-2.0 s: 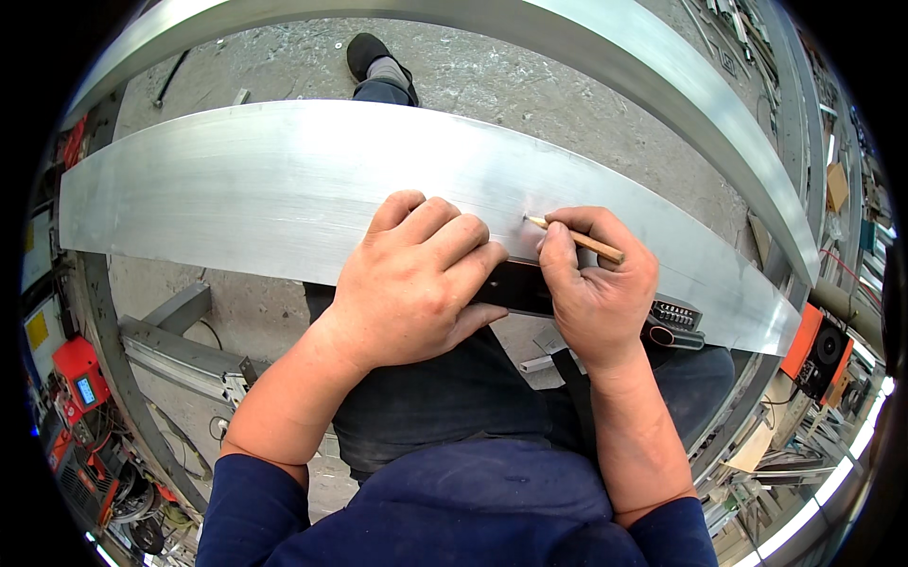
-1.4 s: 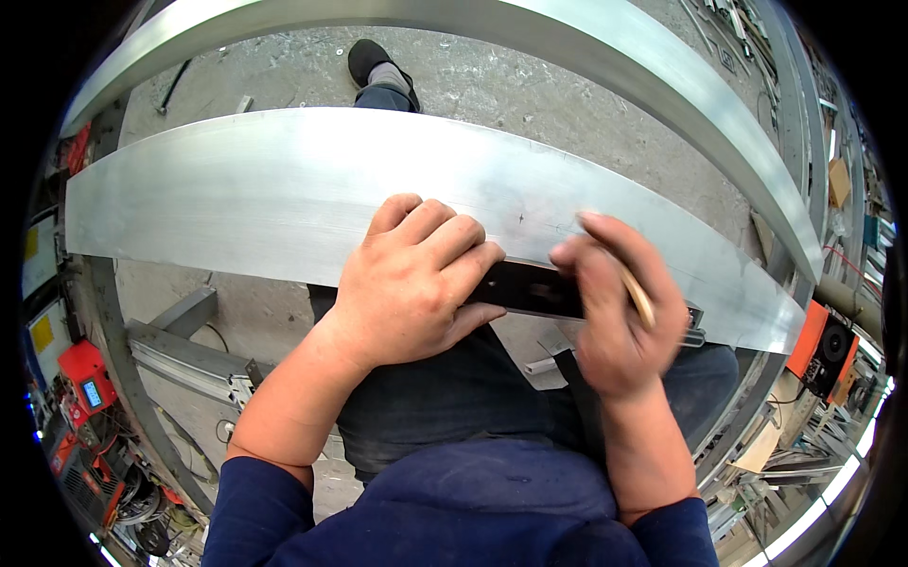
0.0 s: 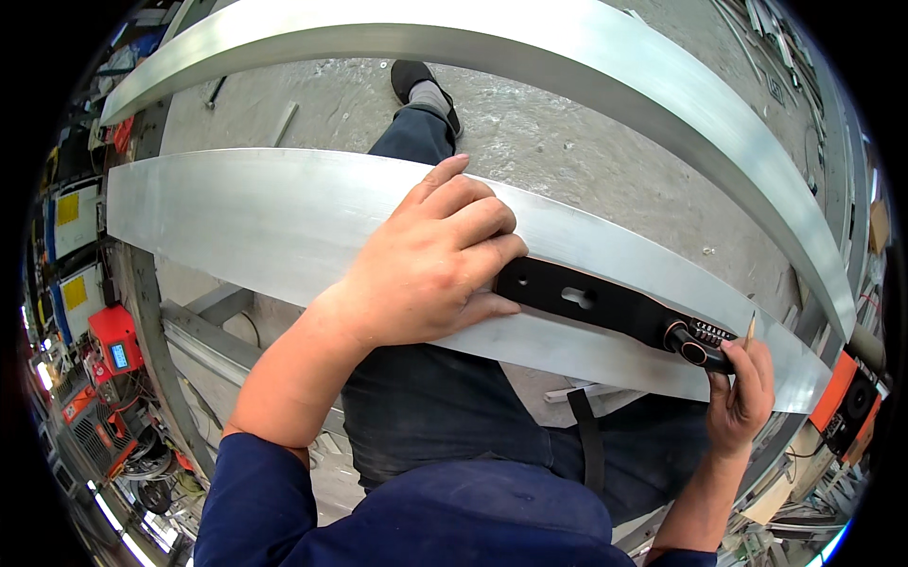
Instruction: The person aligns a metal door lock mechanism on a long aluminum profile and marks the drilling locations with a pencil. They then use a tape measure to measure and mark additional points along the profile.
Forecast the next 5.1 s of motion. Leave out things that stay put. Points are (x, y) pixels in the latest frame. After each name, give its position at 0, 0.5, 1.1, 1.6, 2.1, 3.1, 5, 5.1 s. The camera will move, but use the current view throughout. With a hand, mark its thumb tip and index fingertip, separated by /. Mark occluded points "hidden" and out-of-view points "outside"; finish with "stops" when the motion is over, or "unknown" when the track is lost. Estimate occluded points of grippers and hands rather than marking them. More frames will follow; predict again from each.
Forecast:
black keypad door lock with handle: (647, 320) (646, 320) (620, 309) (618, 310) (615, 313) (622, 318) (636, 310) (636, 304)
wooden pencil: (746, 347) (746, 347) (774, 358) (729, 336) (725, 343) (738, 350) (735, 346) (732, 340)
left hand: (495, 305)/(522, 249) (494, 303)/(523, 251) (474, 291)/(499, 242) (451, 292)/(458, 227) (443, 296)/(451, 230) (463, 300)/(488, 237) (490, 287)/(509, 243) (495, 286)/(511, 242)
right hand: (702, 365)/(726, 344) (702, 366)/(724, 341) (723, 381)/(769, 324) (694, 358)/(728, 325) (690, 360)/(728, 331) (692, 366)/(729, 330) (694, 351)/(730, 322) (695, 346)/(728, 319)

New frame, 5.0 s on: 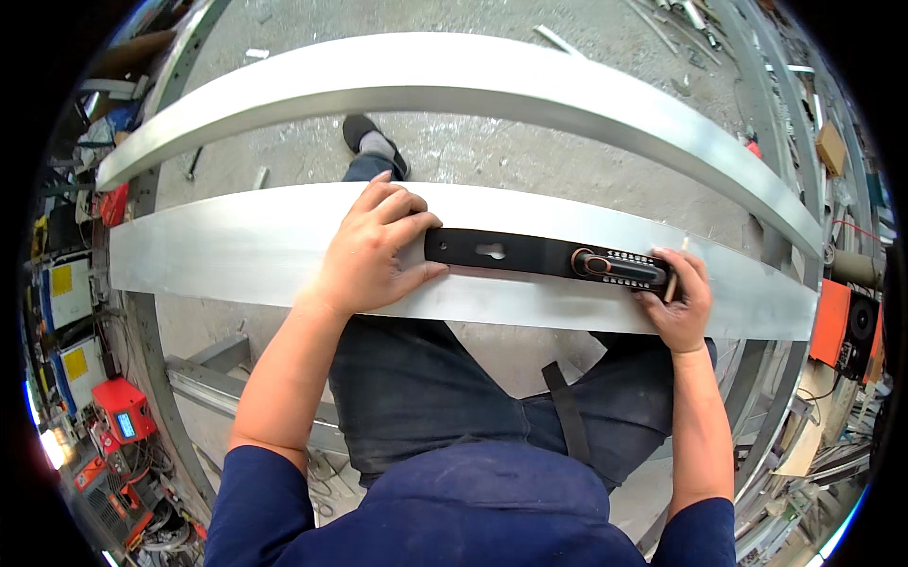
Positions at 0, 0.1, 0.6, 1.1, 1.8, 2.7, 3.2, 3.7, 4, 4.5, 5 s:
black keypad door lock with handle: (559, 258) (560, 257) (484, 437) (563, 351) (631, 378) (526, 355) (515, 356) (498, 351) (504, 349) (511, 349) (510, 362)
wooden pencil: (675, 272) (670, 269) (612, 413) (658, 400) (709, 380) (625, 351) (649, 456) (648, 437) (703, 414) (698, 389) (619, 384)
red tape measure: hidden hidden hidden (620, 465) (620, 465) (620, 465) (620, 465) (636, 449) (691, 436) (680, 427) (599, 440)
left hand: (432, 267)/(435, 225) (435, 264)/(436, 224) (374, 438)/(371, 403) (418, 319)/(403, 323) (523, 339)/(521, 316) (417, 346)/(432, 314) (484, 362)/(520, 335) (506, 351)/(533, 322) (508, 351)/(535, 318) (525, 349)/(552, 326) (582, 412)/(574, 407)
right hand: (638, 290)/(661, 252) (639, 286)/(657, 249) (574, 444)/(598, 411) (673, 338)/(675, 311) (693, 373)/(691, 353) (594, 361)/(618, 340) (617, 463)/(652, 445) (615, 440)/(652, 425) (665, 416)/(706, 395) (642, 402)/(696, 365) (576, 417)/(611, 375)

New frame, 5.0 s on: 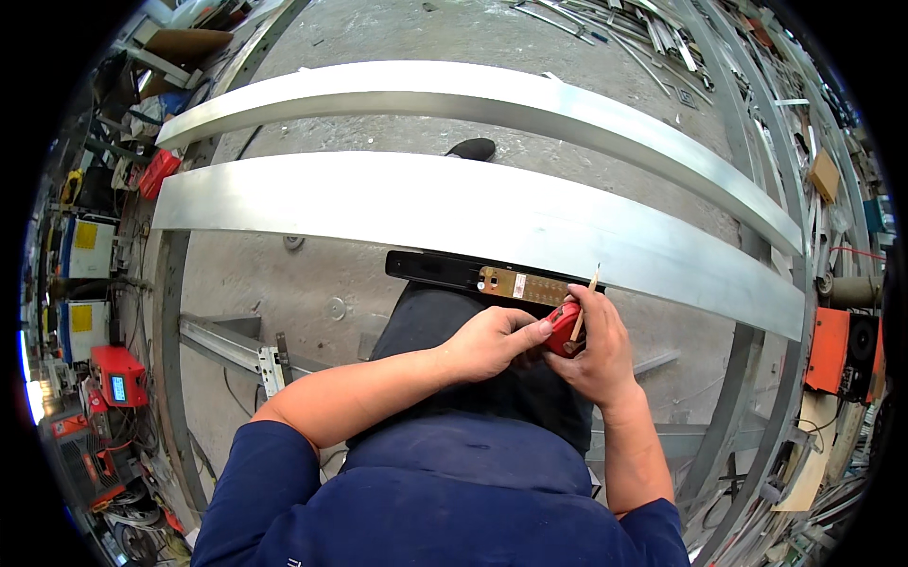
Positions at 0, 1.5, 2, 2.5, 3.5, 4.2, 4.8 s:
wooden pencil: (585, 305) (612, 333) (613, 320) (559, 305) (668, 283) stops
red tape measure: (563, 329) (599, 353) (591, 336) (545, 336) (648, 318) (622, 321) (619, 323)
left hand: (552, 328)/(549, 341) (486, 292)/(500, 276) (521, 315)/(524, 292) (532, 337)/(527, 328) (374, 270)/(379, 262) (394, 269)/(390, 268) (396, 266)/(394, 265)
right hand: (550, 346)/(573, 287) (607, 338)/(600, 325) (593, 335)/(596, 310) (539, 346)/(547, 305) (663, 301)/(666, 306) stops

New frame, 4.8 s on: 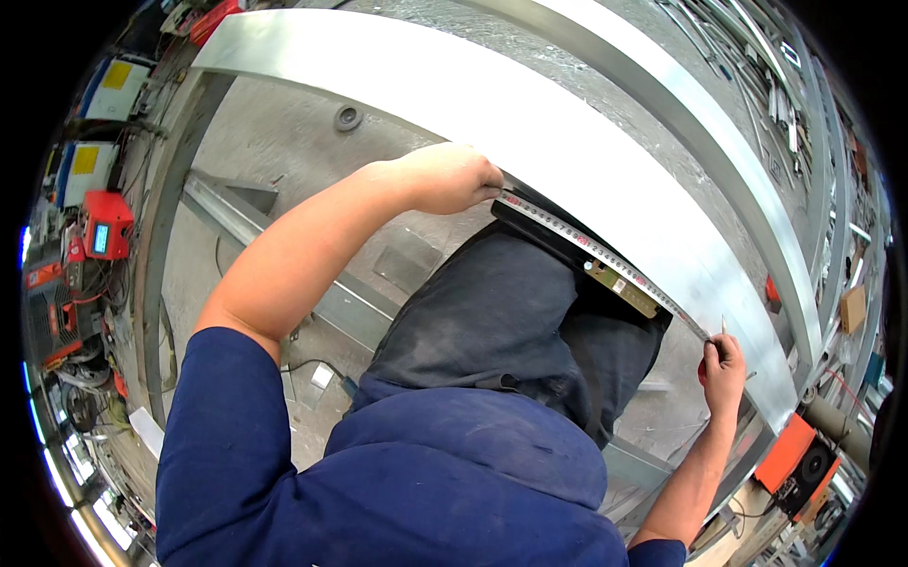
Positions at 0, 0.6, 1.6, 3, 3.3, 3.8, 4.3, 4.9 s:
wooden pencil: (724, 330) (718, 335) (752, 307) (751, 300) (750, 301) (753, 305) (736, 314) (718, 283)
red tape measure: (705, 366) (716, 361) (748, 331) (748, 317) (749, 319) (749, 323) (746, 335) (742, 333)
left hand: (492, 196)/(486, 193) (477, 191)/(471, 188) (567, 131)/(554, 123) (572, 141)/(565, 134) (572, 142)/(564, 135) (566, 138)/(559, 132) (563, 137)/(554, 129) (560, 134)/(553, 127)
right hand: (710, 344)/(710, 349) (702, 348)/(706, 346) (738, 315)/(740, 313) (738, 312)/(741, 308) (736, 313)/(740, 309) (732, 312)/(745, 301) (727, 298)/(745, 286) (714, 275)/(709, 269)

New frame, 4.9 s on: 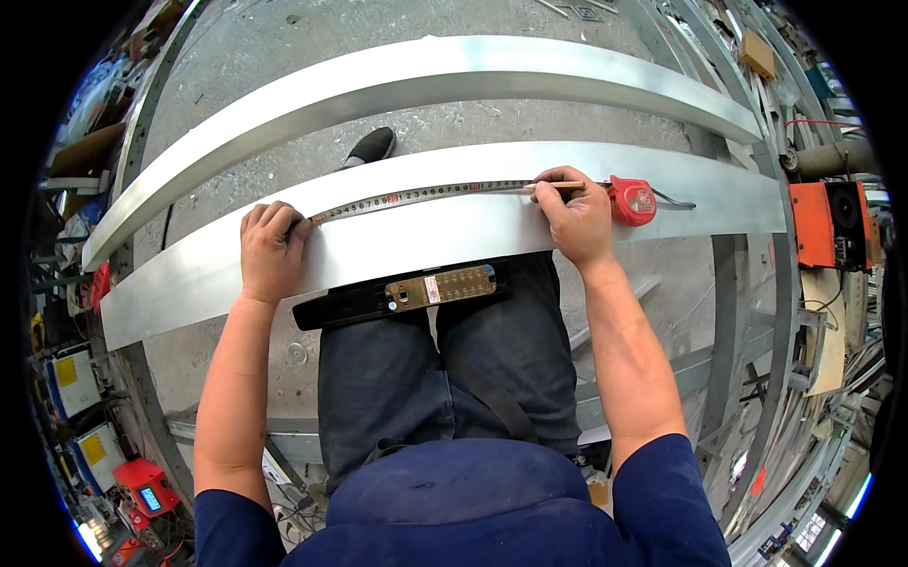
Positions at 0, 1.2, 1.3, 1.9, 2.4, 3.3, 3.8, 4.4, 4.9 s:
wooden pencil: (555, 186) (551, 186) (551, 186) (550, 186) (549, 186) (549, 187) (558, 190) (632, 178) (630, 179)
right hand: (540, 185)/(535, 183) (534, 186)/(531, 186) (534, 186)/(531, 186) (534, 187)/(530, 186) (532, 188)/(530, 185) (532, 187)/(530, 186) (544, 192)/(538, 190) (598, 197)/(623, 163) (598, 196)/(622, 163)

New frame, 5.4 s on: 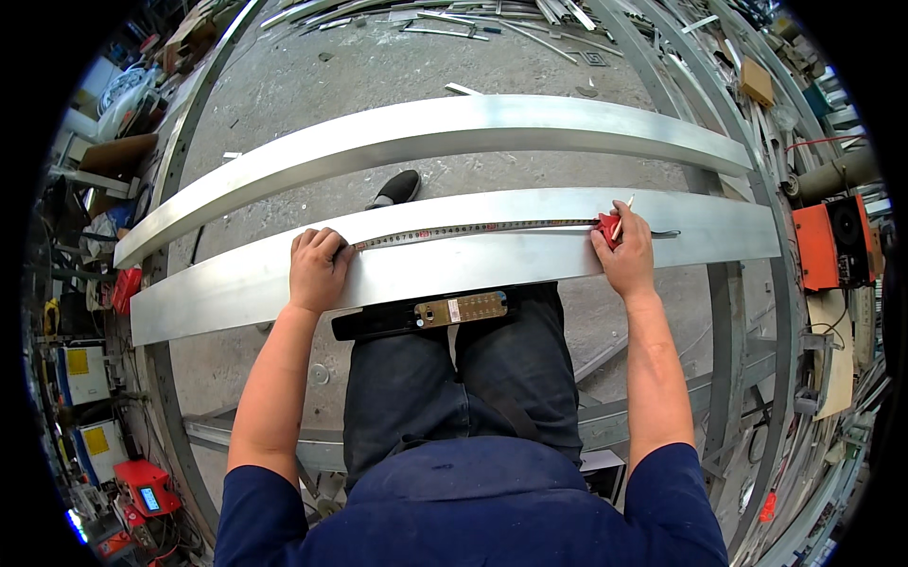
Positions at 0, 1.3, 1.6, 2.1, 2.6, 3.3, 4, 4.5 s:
wooden pencil: (623, 220) (601, 284) (502, 268) (502, 315) (499, 343) (580, 301) hidden hidden
red tape measure: (609, 230) (584, 302) (469, 311) (467, 337) (441, 393) (386, 386) (326, 314) (327, 316)
left hand: (351, 249)/(341, 252) (461, 357)/(451, 316) (453, 324)/(478, 262) (464, 313)/(471, 302) (456, 390)/(463, 368) (393, 346)/(392, 355) (327, 270)/(334, 286) (329, 272)/(336, 286)
right hand: (597, 233)/(615, 204) (568, 314)/(587, 273) (459, 331)/(481, 278) (477, 340)/(483, 312) (477, 373)/(481, 347) (552, 302)/(557, 277) unknown

